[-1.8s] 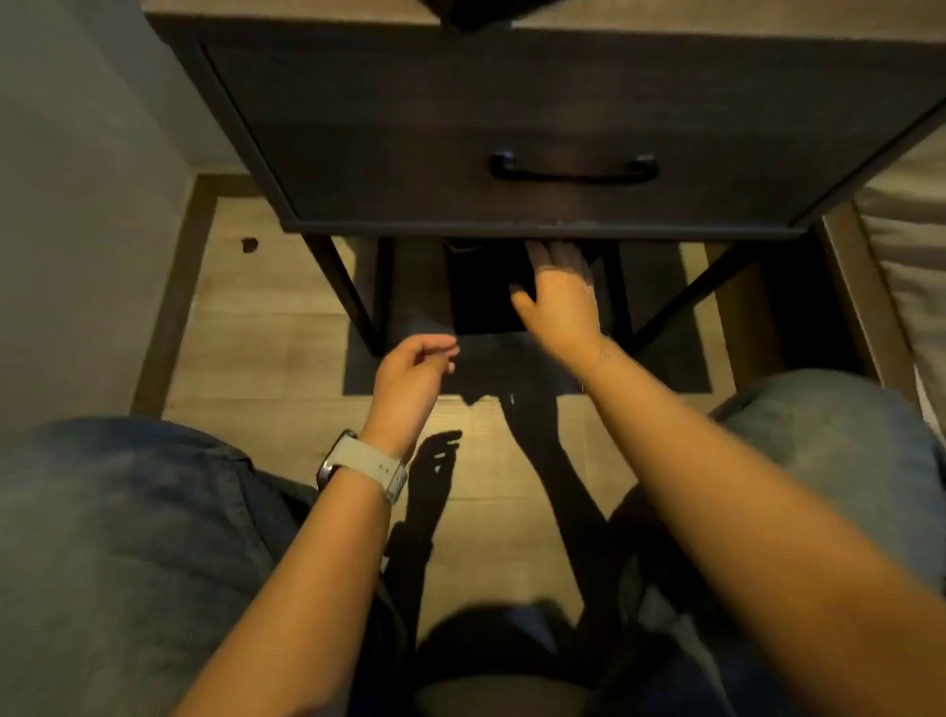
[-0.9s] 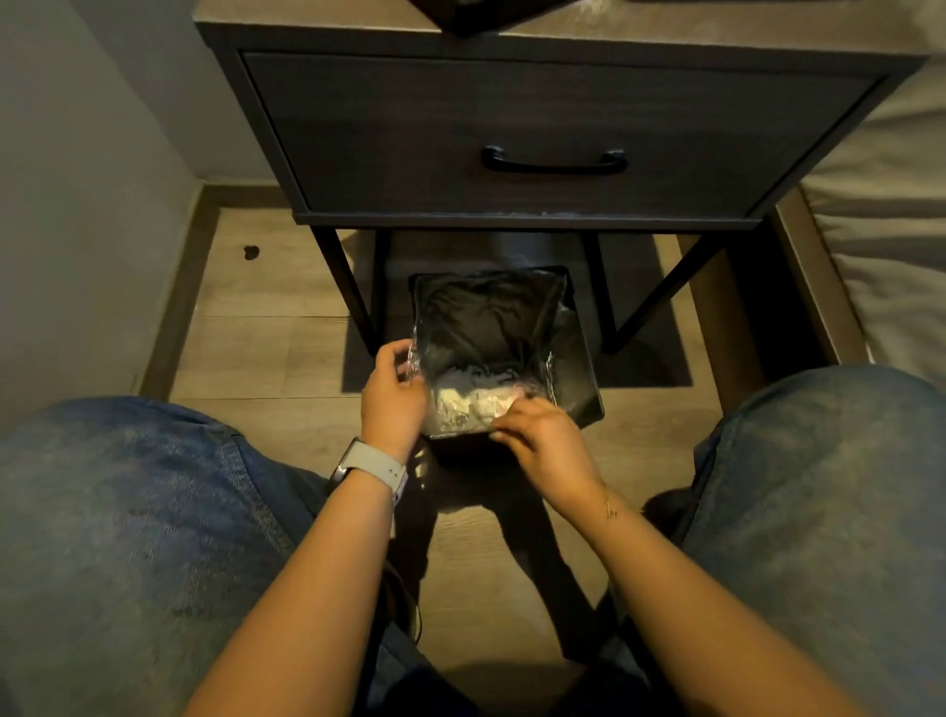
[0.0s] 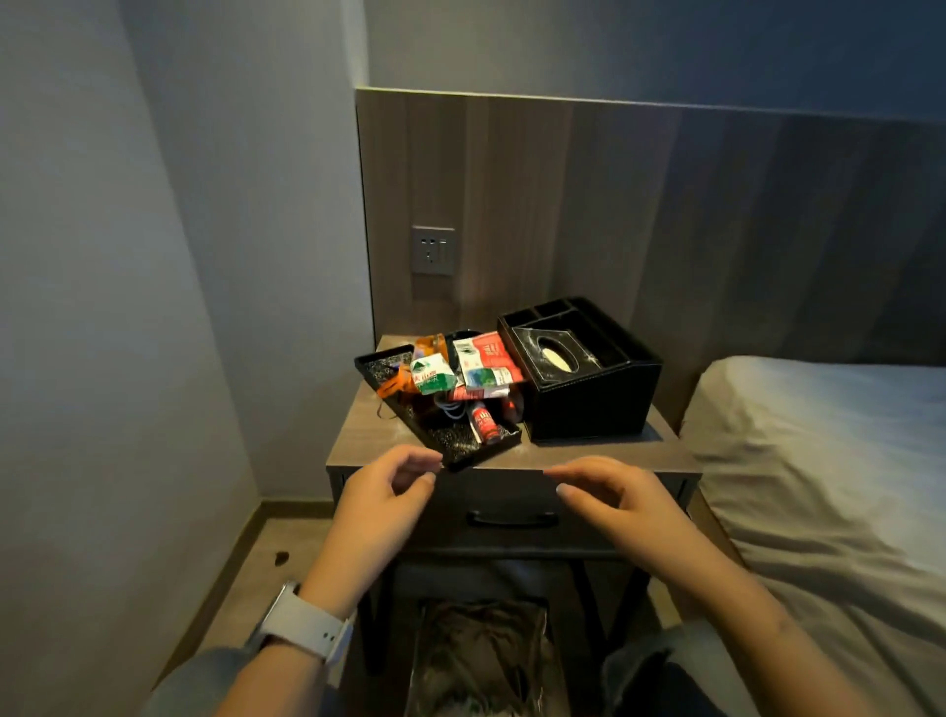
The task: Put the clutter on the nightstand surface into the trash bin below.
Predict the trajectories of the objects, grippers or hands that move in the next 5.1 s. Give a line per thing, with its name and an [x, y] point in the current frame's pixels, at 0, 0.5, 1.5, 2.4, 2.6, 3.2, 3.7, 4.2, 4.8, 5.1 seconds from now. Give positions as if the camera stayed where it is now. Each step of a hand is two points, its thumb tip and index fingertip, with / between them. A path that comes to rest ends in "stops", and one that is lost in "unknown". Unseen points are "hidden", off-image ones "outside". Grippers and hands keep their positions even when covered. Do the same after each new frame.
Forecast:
green bottle label with white paper: [432, 374] [437, 375] [474, 383] [488, 355] [506, 330] [481, 574] [485, 696] [471, 704] stops
red bottle label with white sheet: [486, 359] [480, 352] [498, 323] [609, 367] [618, 380] [554, 606] [516, 714] [505, 692] stops
orange wrapper: [405, 373] [405, 373] [405, 373] [405, 373] [405, 373] [405, 373] [405, 373] [405, 373] [423, 384] [423, 382]
left hand: [431, 474]/[446, 459] [438, 358]/[430, 348] [471, 393]/[465, 370] [468, 349]/[466, 340] [483, 328]/[481, 319] [466, 590]/[463, 577] [471, 689]/[471, 670] [477, 560]/[481, 545] [417, 362]/[412, 347] [423, 397]/[417, 384]
right hand: [558, 491]/[540, 469] [475, 369]/[469, 346] [528, 317]/[518, 309] [654, 356]/[658, 341] [664, 374]/[663, 359] [572, 583]/[571, 581] [507, 659]/[516, 643] [536, 559]/[531, 536] [470, 383]/[457, 364] [470, 385]/[467, 382]

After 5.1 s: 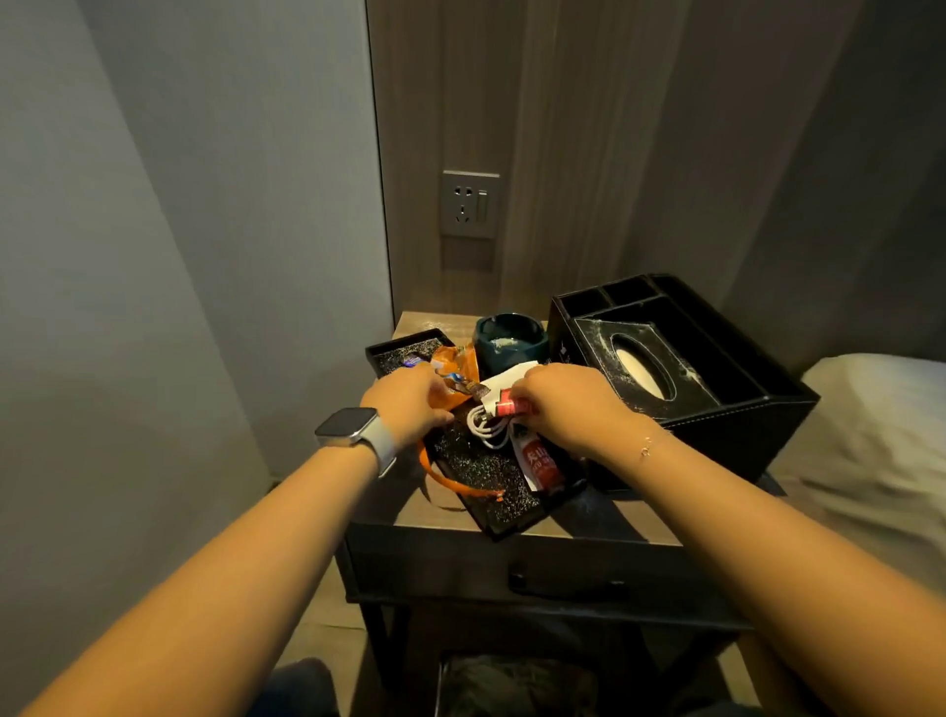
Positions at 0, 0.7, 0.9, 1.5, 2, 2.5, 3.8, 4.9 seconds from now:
orange wrapper: [452, 375] [483, 367] [479, 355] [528, 668] outside outside stops
red bottle label: [510, 396] [575, 361] [610, 372] outside outside outside stops
brown and blue snack wrapper: [440, 374] [440, 374] [440, 374] [440, 374] [440, 374] [440, 374] [456, 325] [446, 456]
red bottle label: [575, 432] [575, 432] [575, 432] [575, 432] [575, 432] [575, 432] [572, 399] [602, 524]
red bottle label: [537, 460] [537, 460] [537, 460] [537, 460] [537, 460] [537, 460] [537, 460] [615, 439]
left hand: [453, 413]/[445, 392] [479, 366]/[471, 364] [476, 355]/[467, 356] outside outside [479, 663]/[488, 635] [452, 352]/[436, 352] [457, 465]/[457, 453]
right hand: [519, 408]/[513, 401] [603, 353]/[587, 349] [628, 358]/[613, 343] [682, 710]/[689, 707] outside [577, 696]/[566, 657] [562, 381]/[568, 373] [615, 485]/[633, 489]

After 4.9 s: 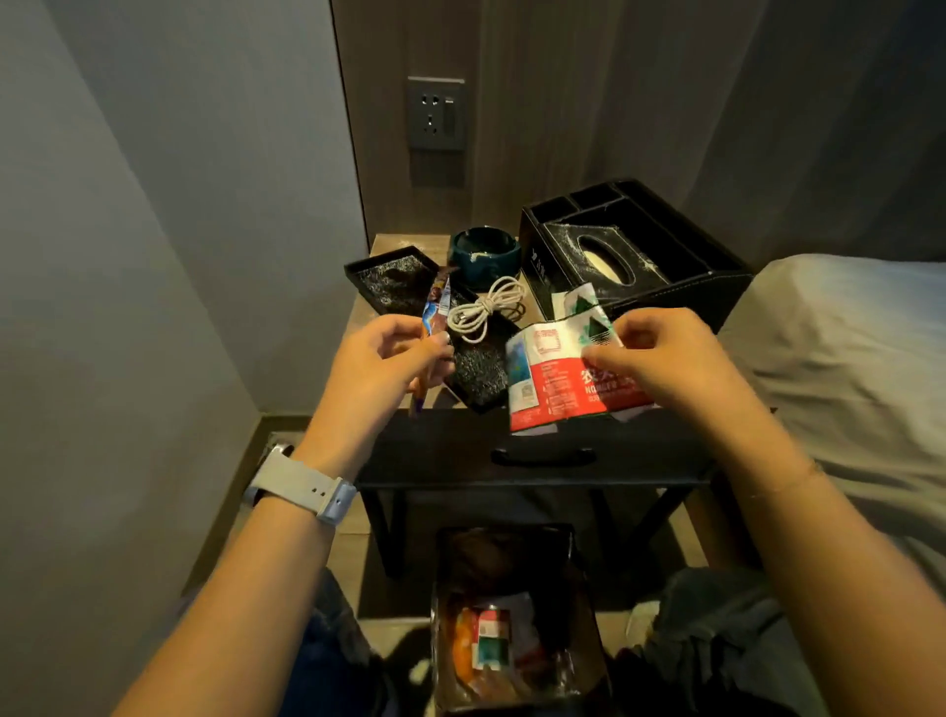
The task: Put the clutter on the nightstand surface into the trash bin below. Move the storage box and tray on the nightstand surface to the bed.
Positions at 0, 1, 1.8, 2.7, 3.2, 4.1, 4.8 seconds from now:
red bottle label: [569, 373] [545, 628] hidden hidden hidden hidden hidden
black leather storage box: [633, 259] [633, 259] [633, 259] [686, 239] [916, 238] outside outside
left hand: [443, 335]/[442, 329] [502, 562]/[491, 541] [578, 255]/[555, 241] [647, 257]/[655, 232] [893, 237]/[844, 226] outside [566, 342]/[580, 317]
right hand: [580, 346]/[596, 349] [552, 576]/[553, 555] [718, 263]/[751, 237] [788, 231]/[782, 236] outside outside [660, 346]/[658, 323]

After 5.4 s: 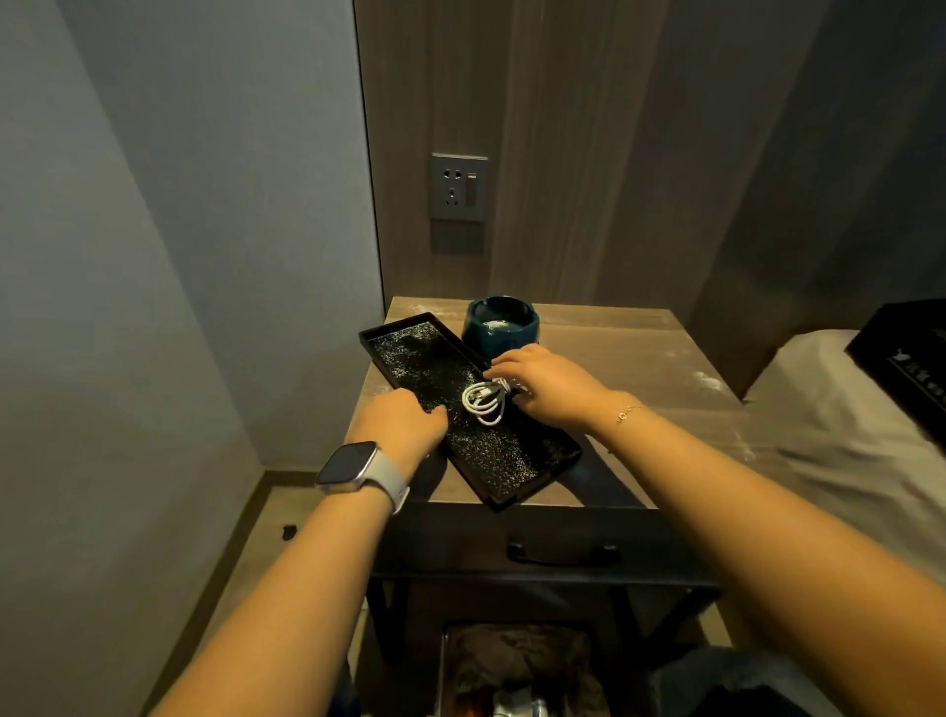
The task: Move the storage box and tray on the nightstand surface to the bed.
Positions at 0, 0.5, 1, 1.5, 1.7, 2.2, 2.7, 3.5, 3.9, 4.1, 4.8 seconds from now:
black rectangular tray: [467, 409] [465, 413] [463, 422] [573, 441] [683, 467] outside outside outside outside stops
coiled white cable: [491, 396] [544, 354] [563, 385] [563, 385] [563, 385] [563, 385] [563, 385] [563, 385] [563, 385] [563, 385] [542, 375]
left hand: [440, 402]/[418, 435] [429, 409]/[410, 437] [407, 417]/[386, 448] [508, 422]/[498, 472] [600, 472]/[601, 475] [884, 575]/[904, 566] outside [942, 591]/outside [737, 559]/[769, 548] [602, 495]/[624, 486] [484, 301]/[465, 309]
right hand: [517, 391]/[484, 371] [548, 360]/[562, 363] [514, 399]/[515, 416] [644, 448]/[624, 466] [803, 496]/[800, 519] outside outside outside [894, 605]/[886, 569] [714, 540]/[705, 509] [544, 375]/[558, 368]

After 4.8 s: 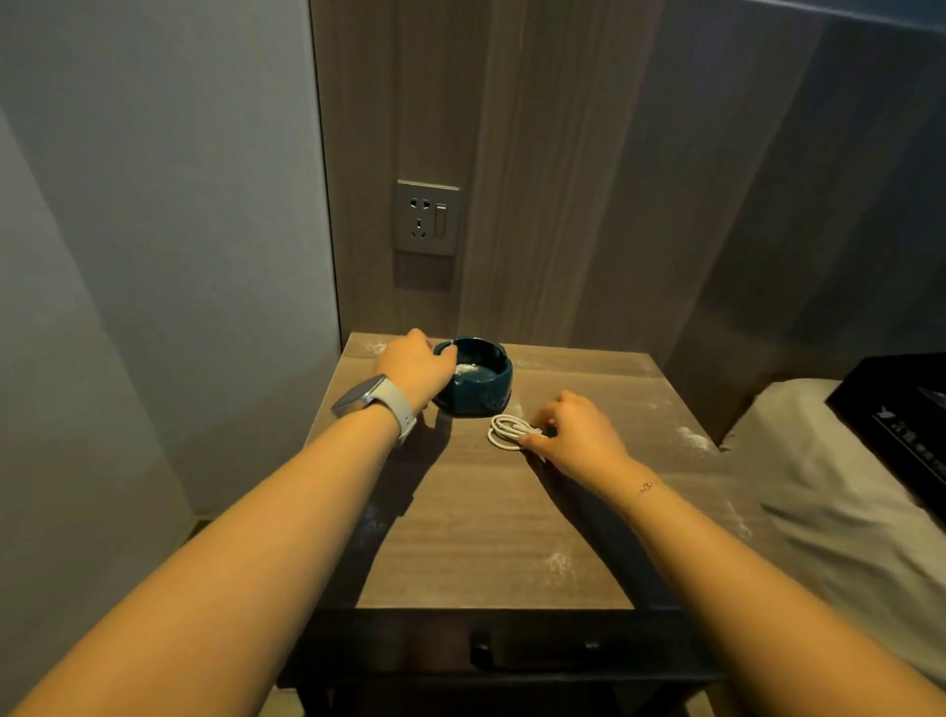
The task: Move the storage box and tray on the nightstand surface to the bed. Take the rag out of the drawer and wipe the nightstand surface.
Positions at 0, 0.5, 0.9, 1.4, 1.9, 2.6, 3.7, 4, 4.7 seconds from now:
coiled white cable: [514, 432] [529, 428] [754, 477] outside outside outside hidden hidden hidden
dark teal ashtray: [473, 375] [471, 382] [576, 424] outside outside outside hidden hidden hidden
nightstand drawer with black handle: [535, 646] [535, 646] [535, 646] [535, 646] [535, 646] [535, 646] [539, 651] outside outside
grey textured rag: hidden hidden hidden hidden hidden hidden hidden [565, 640] outside
left hand: [451, 346]/[430, 354] [438, 362]/[433, 378] [537, 390]/[514, 428] outside outside outside outside/[306, 678] [367, 700]/[385, 666] outside
right hand: [517, 432]/[533, 423] [531, 426]/[540, 427] [736, 476]/[736, 472] outside outside outside [485, 669]/[490, 656] outside outside/[529, 690]

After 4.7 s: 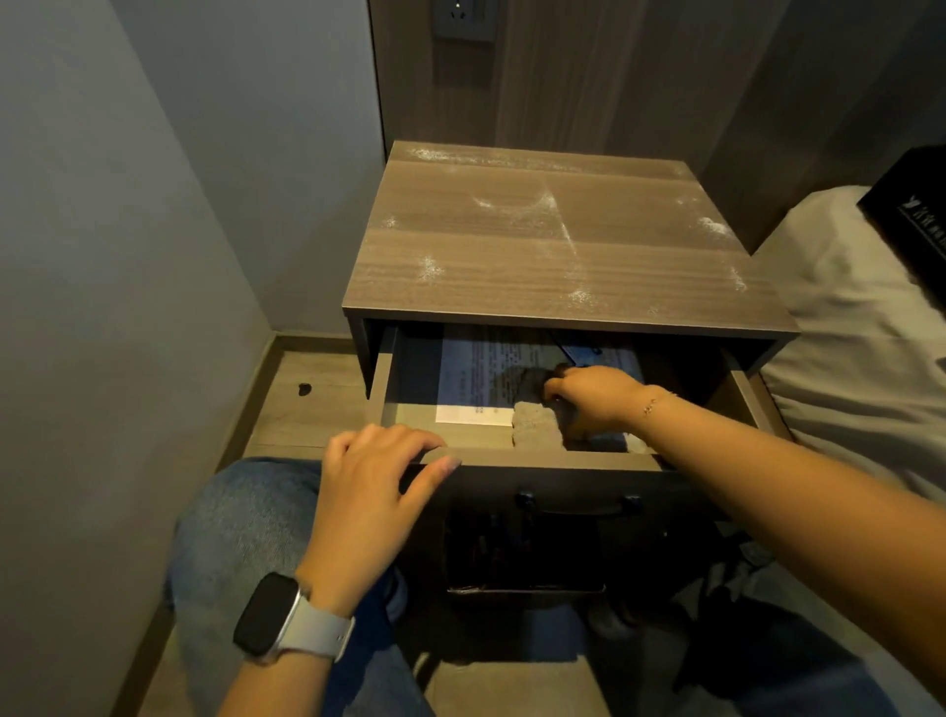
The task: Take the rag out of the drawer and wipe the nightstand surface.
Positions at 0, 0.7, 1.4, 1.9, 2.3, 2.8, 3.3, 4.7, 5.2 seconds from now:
nightstand drawer with black handle: [573, 497] [568, 427] [556, 364] stops
grey textured rag: [562, 414] [709, 360] [645, 456] [582, 438] [528, 420] [551, 347] [585, 333] [654, 295] [631, 298]
left hand: [453, 454]/[450, 451] [521, 434]/[519, 426] [501, 339]/[497, 345] [559, 415]/[561, 424] [523, 365]/[532, 362] [506, 290]/[521, 283] [588, 179]/[585, 159] [636, 247]/[629, 224] [412, 212]/[419, 200]
right hand: [566, 426]/[550, 399] [731, 338]/[730, 319] [659, 409]/[651, 402] [601, 398]/[593, 405] [602, 382]/[613, 333] [626, 324]/[613, 309] [733, 196]/[716, 183] [688, 242]/[692, 210] [620, 305]/[607, 281]

